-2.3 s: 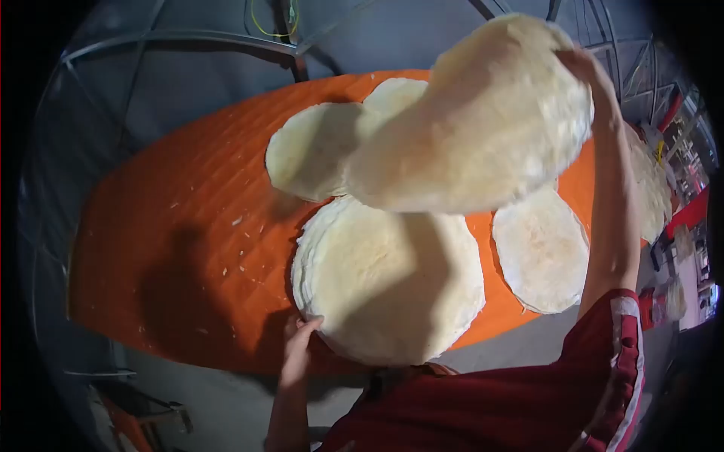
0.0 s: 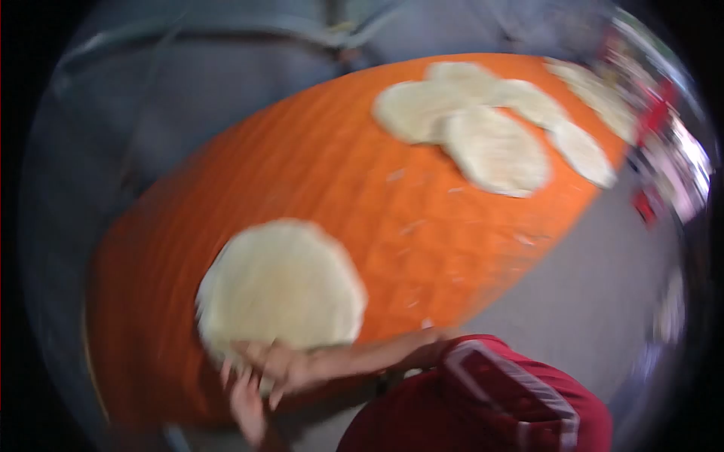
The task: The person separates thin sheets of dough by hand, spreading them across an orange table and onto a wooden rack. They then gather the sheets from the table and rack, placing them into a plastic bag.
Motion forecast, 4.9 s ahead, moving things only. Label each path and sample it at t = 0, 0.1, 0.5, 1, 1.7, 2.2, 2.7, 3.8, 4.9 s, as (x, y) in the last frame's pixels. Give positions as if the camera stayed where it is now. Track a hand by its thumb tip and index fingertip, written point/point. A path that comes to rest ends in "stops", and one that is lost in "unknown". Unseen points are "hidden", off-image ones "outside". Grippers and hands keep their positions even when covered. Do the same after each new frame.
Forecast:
stack of round dough sheets: (281, 296) (267, 307) (260, 314) (274, 310) (251, 320) (258, 314) (270, 309) (257, 316) (263, 293)
thin round dough sheet: (281, 292) (267, 303) (266, 306) (420, 179) (446, 209) stops
thin round dough sheet: hidden hidden hidden (273, 308) (267, 305) (276, 299) (325, 173) (351, 183) (351, 183)
thin round dough sheet: hidden hidden hidden hidden hidden hidden (269, 307) (273, 305) (335, 114)
left hand: (249, 378)/(234, 357) (256, 373)/(238, 359) (250, 369)/(235, 359) (244, 379)/(236, 365) (249, 370)/(229, 350) (249, 373)/(235, 359) (253, 377)/(240, 373) (266, 376)/(244, 369) (224, 374)/(242, 349)
right hand: (271, 384)/(242, 333) (263, 382)/(241, 332) (258, 352)/(251, 347) (494, 186)/(495, 183) (251, 378)/(241, 331) (259, 349)/(247, 336) (334, 111)/(334, 103) (265, 364)/(257, 353) (262, 348)/(260, 349)

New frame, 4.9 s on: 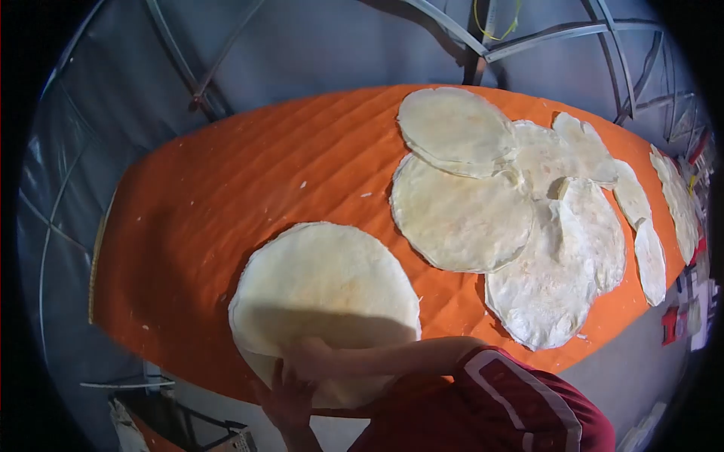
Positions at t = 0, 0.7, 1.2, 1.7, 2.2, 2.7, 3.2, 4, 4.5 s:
stack of round dough sheets: (325, 311) (321, 316) (310, 322) (196, 340) (185, 342) (187, 340) (204, 347) (182, 352) (184, 361)
thin round dough sheet: (325, 307) (371, 87) (369, 165) stops
thin round dough sheet: hidden hidden hidden hidden (182, 340) (191, 336) (206, 314) (298, 341) (298, 341)
thin round dough sheet: hidden hidden hidden hidden hidden hidden hidden (214, 335) (194, 314)
left hand: (252, 381)/(280, 360) (256, 363)/(242, 356) (250, 356)/(256, 350) (171, 375)/(173, 354) (172, 363)/(162, 340) (177, 357)/(162, 342) (175, 367)/(173, 349) (165, 362)/(153, 335) (162, 369)/(156, 355)
right hand: (302, 366)/(298, 363) (446, 48)/(440, 54) (385, 325)/(411, 288) (238, 341)/(258, 297) (176, 368)/(186, 324) (186, 359)/(195, 342) (236, 329)/(245, 316) (167, 381)/(176, 335) (144, 316)/(143, 297)

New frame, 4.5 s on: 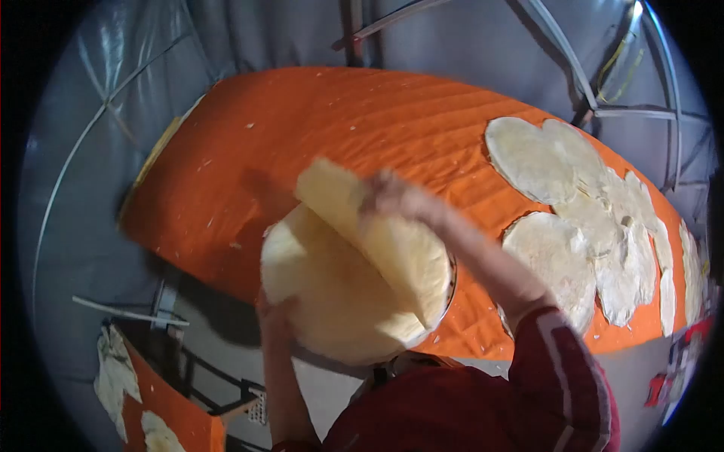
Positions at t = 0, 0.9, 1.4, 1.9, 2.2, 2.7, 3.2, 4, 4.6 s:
stack of round dough sheets: (339, 292) (333, 267) (324, 271) (337, 274) (335, 270) (341, 260) (346, 270) (294, 269) (281, 272)
thin round dough sheet: (381, 235) (456, 175) stops
thin round dough sheet: hidden (346, 266) (346, 269) (453, 134) (468, 115) stops
thin round dough sheet: hidden hidden hidden hidden hidden (347, 257) (355, 269) (466, 264) (483, 267)
left hand: (296, 300)/(280, 280) (287, 292)/(272, 260) (274, 305)/(265, 281) (273, 312)/(268, 301) (264, 308)/(258, 293) (291, 301)/(274, 274) (285, 314)/(280, 292) (229, 269)/(232, 248) (242, 285)/(237, 256)
right hand: (369, 209)/(357, 188) (298, 314)/(307, 255) (321, 282)/(316, 269) (492, 56)/(484, 54) (509, 133)/(517, 134) (301, 294)/(294, 282) (296, 298)/(294, 288) (503, 235)/(531, 216) (225, 277)/(265, 243)

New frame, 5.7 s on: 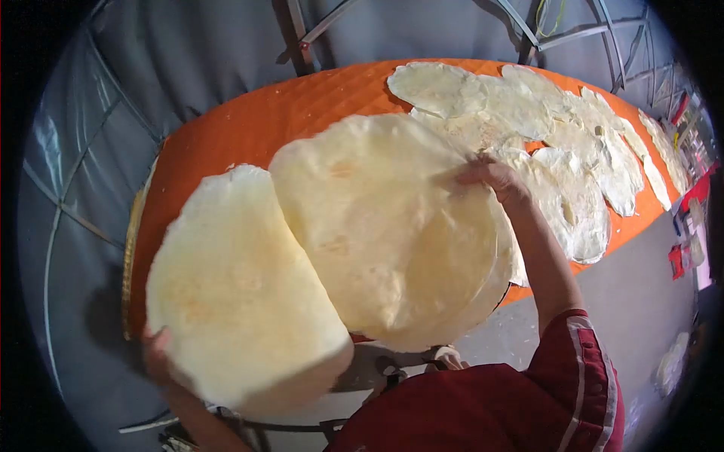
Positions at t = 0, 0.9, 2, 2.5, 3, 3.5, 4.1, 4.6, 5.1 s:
stack of round dough sheets: (243, 294) (407, 247) (407, 247) (407, 247) hidden hidden hidden hidden hidden
thin round dough sheet: (390, 226) (411, 120) hidden hidden hidden hidden hidden hidden hidden
left hand: (163, 330)/(158, 314) (357, 250)/(338, 227) outside outside outside outside outside outside outside
right hand: (462, 180)/(451, 168) (517, 303)/(510, 299) (446, 420)/(441, 415) outside outside outside outside outside unknown

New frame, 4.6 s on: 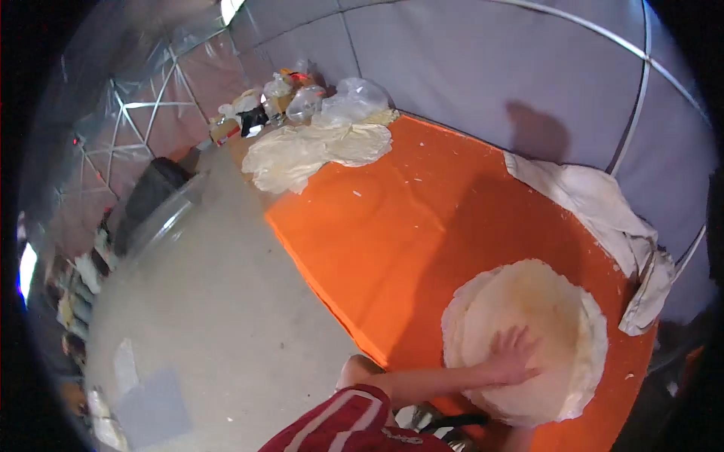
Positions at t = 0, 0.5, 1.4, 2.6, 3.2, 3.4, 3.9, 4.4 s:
pile of overlapping dough sheets: (525, 341) (651, 386) (504, 361) (508, 363) (507, 362) (506, 359) (517, 362) (494, 363)
thin round dough sheet: hidden hidden hidden (536, 380) (535, 378) (540, 373) (677, 329) (574, 371)
left hand: (538, 374)/(538, 343) (527, 419)/(541, 394) (450, 390)/(452, 382) (481, 392)/(483, 395) (474, 388)/(479, 386) (472, 384)/(477, 379) (468, 383)/(472, 377) (465, 384)/(470, 380)
right hand: (510, 402)/(509, 395) (563, 408)/(593, 380) (471, 429)/(496, 396) (483, 402)/(491, 401) (486, 400)/(494, 398) (538, 396)/(542, 385) unknown

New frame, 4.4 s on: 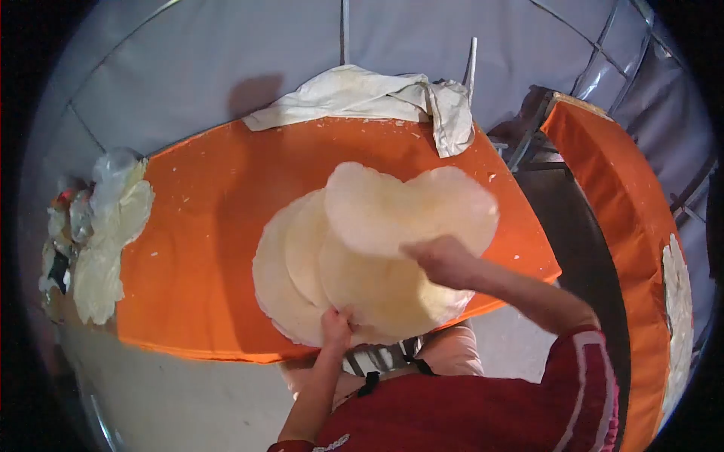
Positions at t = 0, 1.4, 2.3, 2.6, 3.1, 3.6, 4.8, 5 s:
pile of overlapping dough sheets: (356, 271) (342, 273) (342, 264) (349, 267) (340, 276) (343, 272) (334, 282) (341, 274)
thin round dough sheet: hidden hidden (356, 247) (353, 224) (372, 195) hidden hidden hidden
thin round dough sheet: hidden hidden hidden hidden hidden hidden (303, 198) (265, 192)
left hand: (351, 308)/(352, 301) (321, 303)/(314, 296) (341, 304)/(332, 289) (332, 299)/(331, 291) (318, 302)/(324, 293) (303, 317)/(294, 311) (304, 331)/(289, 311) (305, 329)/(288, 314)
right hand: (429, 251)/(421, 245) (391, 235)/(380, 224) (350, 308)/(350, 294) (388, 224)/(386, 221) (381, 248)/(371, 235) (364, 275)/(364, 268) (333, 176)/(333, 165) (351, 214)/(333, 201)

